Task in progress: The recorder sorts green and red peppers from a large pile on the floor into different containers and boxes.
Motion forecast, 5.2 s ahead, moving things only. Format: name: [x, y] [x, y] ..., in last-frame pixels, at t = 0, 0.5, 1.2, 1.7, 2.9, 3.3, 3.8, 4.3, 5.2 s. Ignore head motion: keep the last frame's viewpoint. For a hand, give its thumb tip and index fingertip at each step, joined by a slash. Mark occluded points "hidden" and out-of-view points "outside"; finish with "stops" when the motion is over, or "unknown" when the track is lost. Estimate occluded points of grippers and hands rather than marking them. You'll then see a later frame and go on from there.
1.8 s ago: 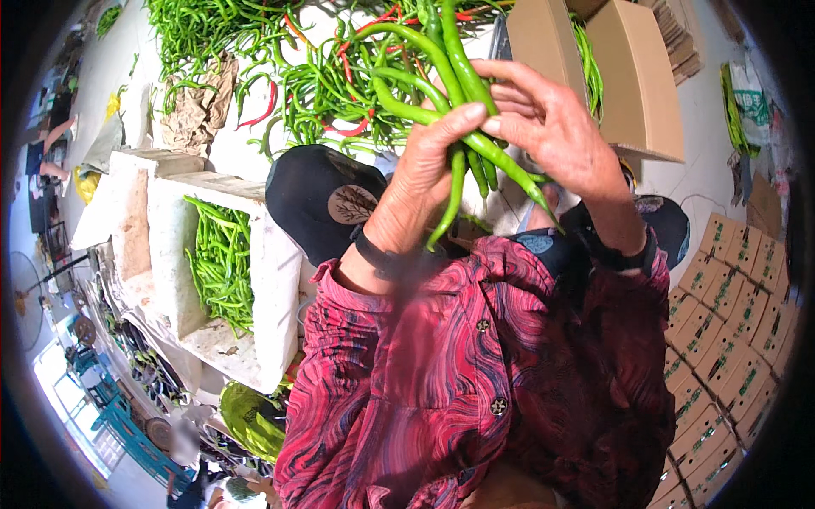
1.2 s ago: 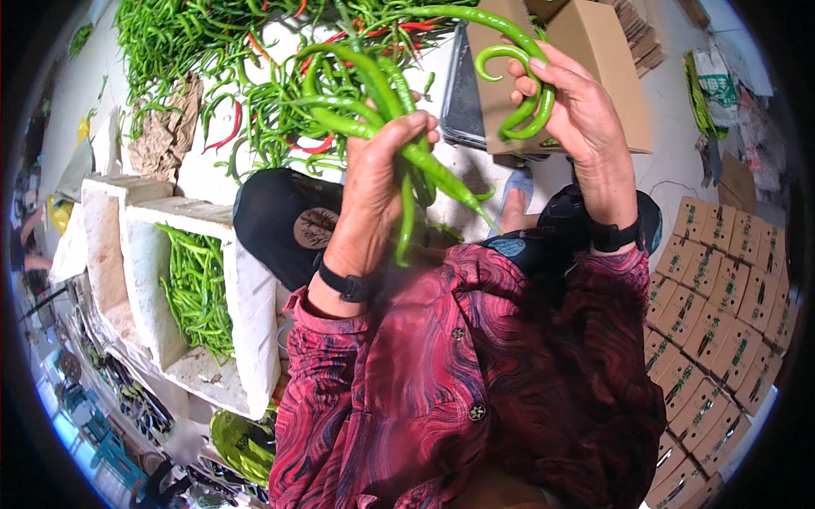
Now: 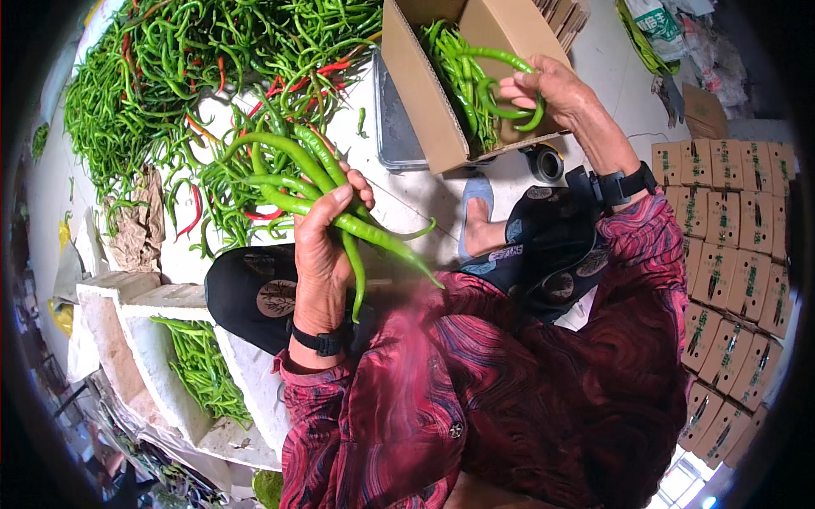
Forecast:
bunch of green peppers: [323, 197] [331, 193] [326, 201] [332, 200] [344, 212] [342, 214] [343, 213] [348, 206] [356, 198]
long wavy green pepper: [321, 153] [329, 150] [393, 126] [436, 111] hidden hidden hidden hidden hidden
long hooked green pepper: [298, 155] [303, 149] [295, 155] [306, 153] [408, 148] [411, 140] [482, 137] [501, 61] hidden
left hand: [345, 191]/[339, 161] [350, 188]/[350, 162] [324, 183]/[337, 165] [339, 187]/[345, 163] [353, 188]/[356, 183] [353, 197]/[354, 184] [352, 192]/[349, 182] [362, 196]/[371, 169] [363, 181]/[359, 152]
right hand: [514, 72]/[512, 71] [503, 66]/[494, 54] [398, 122]/[386, 136] [437, 69]/[440, 79] [409, 132]/[394, 129] [410, 125]/[394, 119] [466, 141]/[483, 139] outside [380, 235]/[399, 225]

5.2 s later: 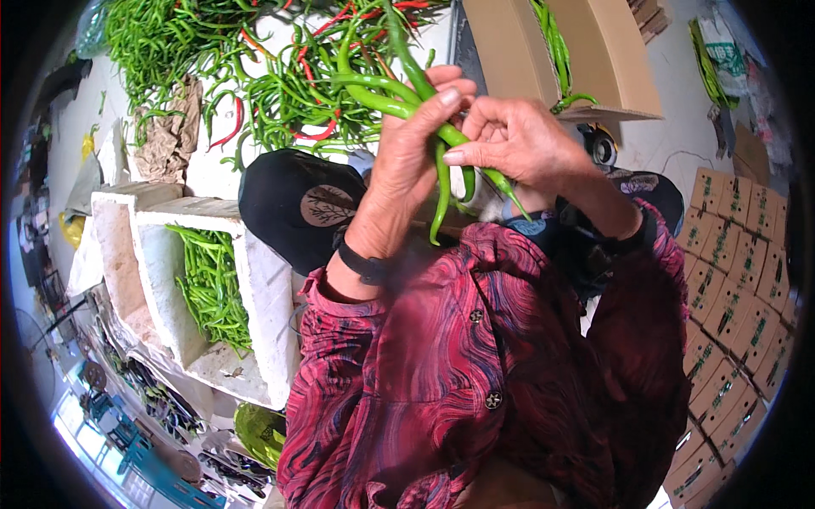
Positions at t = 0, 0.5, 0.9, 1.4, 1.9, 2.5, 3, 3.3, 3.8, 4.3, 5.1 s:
bunch of green peppers: [433, 117] [455, 109] [455, 108] [457, 110] [493, 102] [570, 53] hidden hidden hidden hidden hidden
bunch of green peppers: hidden hidden hidden hidden hidden hidden hidden [290, 81] [266, 99] [255, 117] [218, 106]
left hand: [454, 94]/[447, 71] [453, 95]/[452, 69] [449, 94]/[451, 76] [440, 84]/[449, 72] [474, 99]/[447, 52] [247, 115]/[250, 99] [291, 127]/[291, 126] [304, 82]/[281, 88] [277, 110]/[269, 98] [248, 127]/[243, 117] [228, 108]/[232, 101]
right hand: [456, 156]/[475, 153] [482, 131]/[478, 141] [453, 130]/[451, 124] [468, 133]/[454, 130] [493, 138]/[481, 140] [601, 40]/[609, 28] [420, 179]/[413, 169] [408, 172]/[402, 167] [406, 166]/[405, 159] [409, 169]/[409, 163] [401, 162]/[400, 155]

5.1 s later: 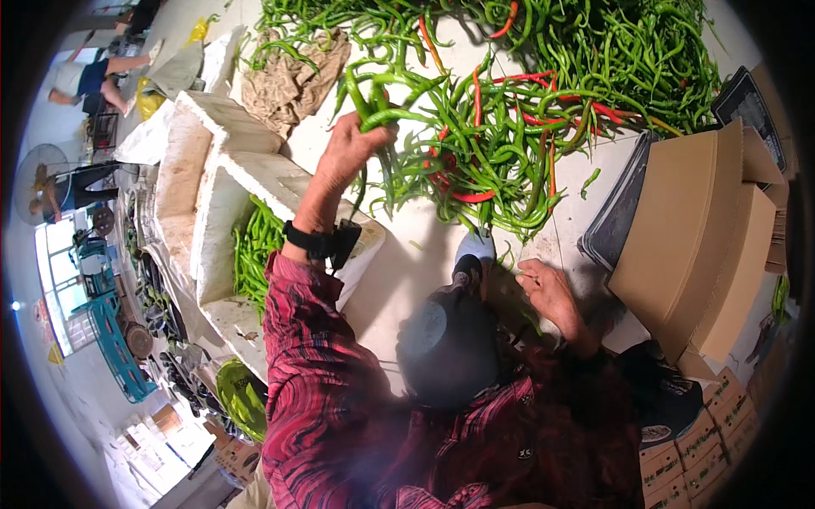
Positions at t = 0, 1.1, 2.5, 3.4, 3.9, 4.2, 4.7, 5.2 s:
bunch of green peppers: [379, 117] [565, 355] [489, 293] [525, 266] [567, 315] [584, 332] [568, 316] [572, 328]
long curved green pepper: hidden [660, 280] [535, 189] [717, 350] hidden hidden hidden hidden
long hooked green pepper: hidden hidden hidden hidden [585, 315] [613, 312] [692, 331] [736, 305]
left hand: [392, 130]/[397, 119] [605, 305]/[666, 264] [494, 267]/[511, 229] [549, 251]/[553, 227] [597, 301]/[613, 270] [620, 329]/[640, 295] [604, 300]/[614, 284] [608, 312]/[622, 292]
right hand: [522, 279]/[523, 268] [623, 319]/[589, 289] [611, 390]/[595, 280] [762, 323]/[757, 308] [714, 324]/[714, 316] [593, 352]/[606, 357] [671, 354]/[682, 358] [722, 314]/[737, 309]

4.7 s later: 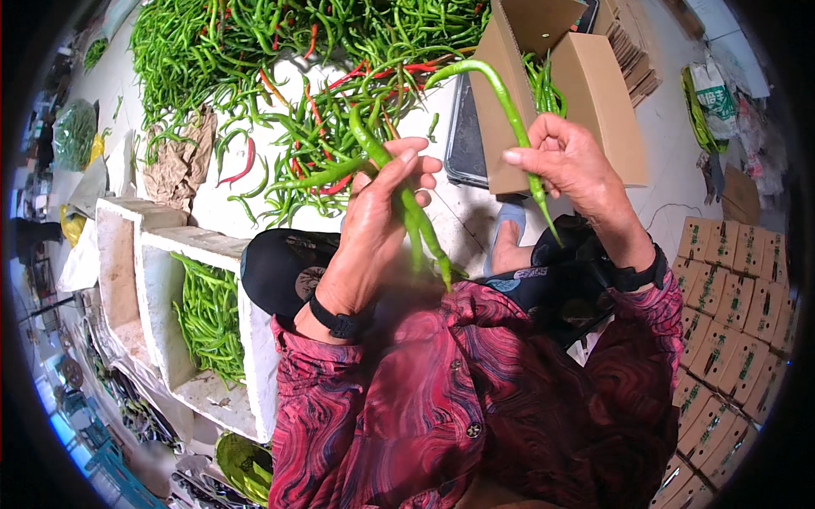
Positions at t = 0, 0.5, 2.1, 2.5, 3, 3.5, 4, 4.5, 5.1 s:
bunch of green peppers: [395, 185] [398, 187] [421, 198] [438, 250] [407, 182] [464, 187] [516, 192] [594, 118] hidden
long hooked green pepper: [514, 125] [574, 98] hidden hidden hidden hidden hidden hidden hidden
long slender green pepper: hidden hidden [464, 214] [329, 270] hidden hidden hidden hidden hidden
left hand: [408, 152]/[421, 144] [413, 154]/[427, 143] [421, 151]/[441, 147] [417, 151]/[429, 143] [389, 134]/[426, 123] [436, 152]/[447, 124] [471, 157]/[474, 132] [246, 184]/[271, 148] [292, 168]/[285, 171]
right hand: [509, 154]/[536, 156] [562, 111]/[585, 103] [464, 189]/[446, 187] [300, 184]/[287, 189] [415, 210]/[429, 193] [470, 193]/[450, 207] [530, 198]/[490, 192] [607, 98]/[603, 97] [410, 242]/[410, 236]

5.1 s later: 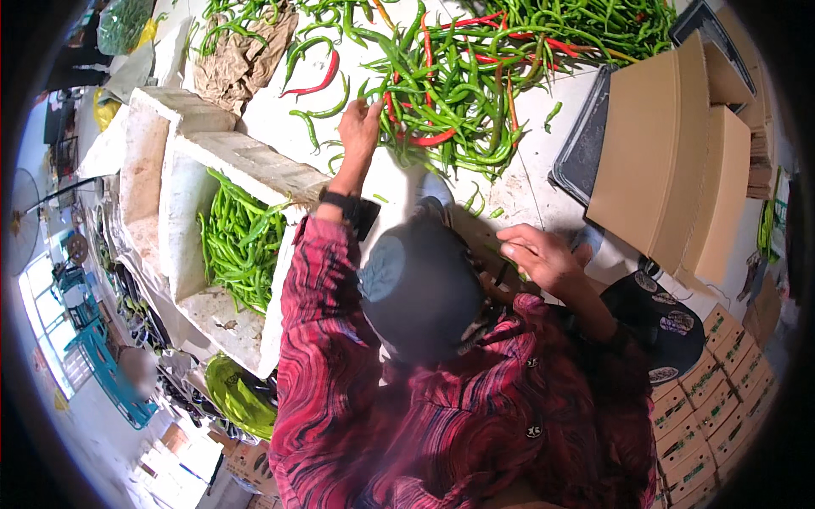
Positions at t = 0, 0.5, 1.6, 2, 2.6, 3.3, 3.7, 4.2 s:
bunch of green peppers: [379, 95] [386, 103] [437, 147] [374, 115] [384, 117] [371, 89] [443, 65] [392, 184]
handful of curved green peppers: hidden hidden [451, 111] [513, 86] [501, 87] [530, 68] [583, 109] [666, 181]
left hand: [379, 103]/[368, 103] [384, 104]/[385, 106] [451, 164]/[440, 156] [382, 114]/[377, 111] [378, 123]/[381, 105] [393, 72]/[394, 60] [483, 44]/[480, 46] [440, 130]/[429, 100]
right hand: [505, 253]/[504, 242] [486, 134]/[487, 127] [461, 110]/[449, 116] [534, 103]/[519, 102] [479, 108]/[489, 104] [528, 67]/[519, 58] [608, 55]/[574, 60] [710, 133]/[670, 96]

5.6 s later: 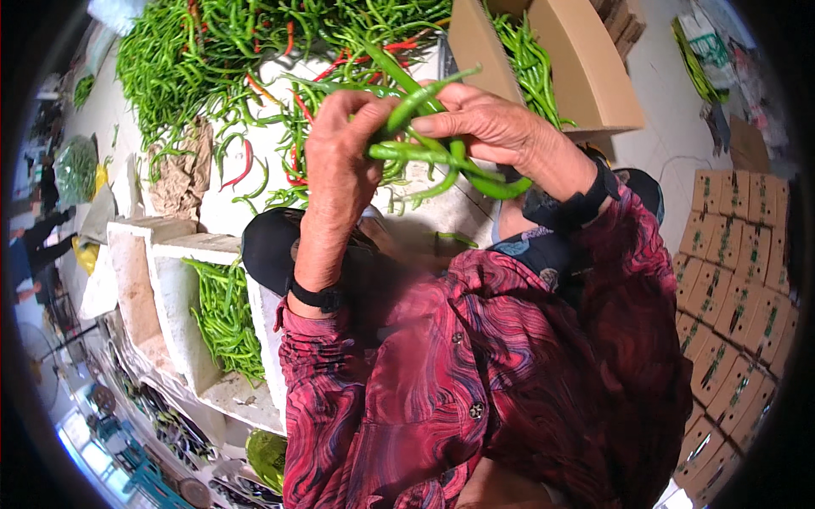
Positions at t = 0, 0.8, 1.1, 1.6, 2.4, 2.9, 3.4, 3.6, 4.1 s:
bunch of green peppers: [397, 130] [348, 136] [357, 128] [362, 141] [376, 148] [369, 153] [363, 157] [349, 160] [388, 159]
handful of curved green peppers: [458, 140] [544, 87] [542, 86] [535, 95] [538, 75] [524, 81] hidden hidden hidden
left hand: [390, 134]/[394, 103] [373, 131]/[358, 110] [380, 133]/[366, 116] [384, 137]/[378, 134] [398, 148]/[389, 139] [396, 152]/[385, 135] [345, 112]/[372, 105] [326, 112]/[354, 102] [372, 117]/[387, 115]
right hand: [419, 120]/[396, 108] [538, 44]/[536, 52] [549, 41]/[545, 41] [520, 73]/[543, 75] [524, 68]/[525, 66] [519, 96]/[522, 89] [514, 16]/[513, 24] [452, 93]/[450, 105] [394, 189]/[409, 193]

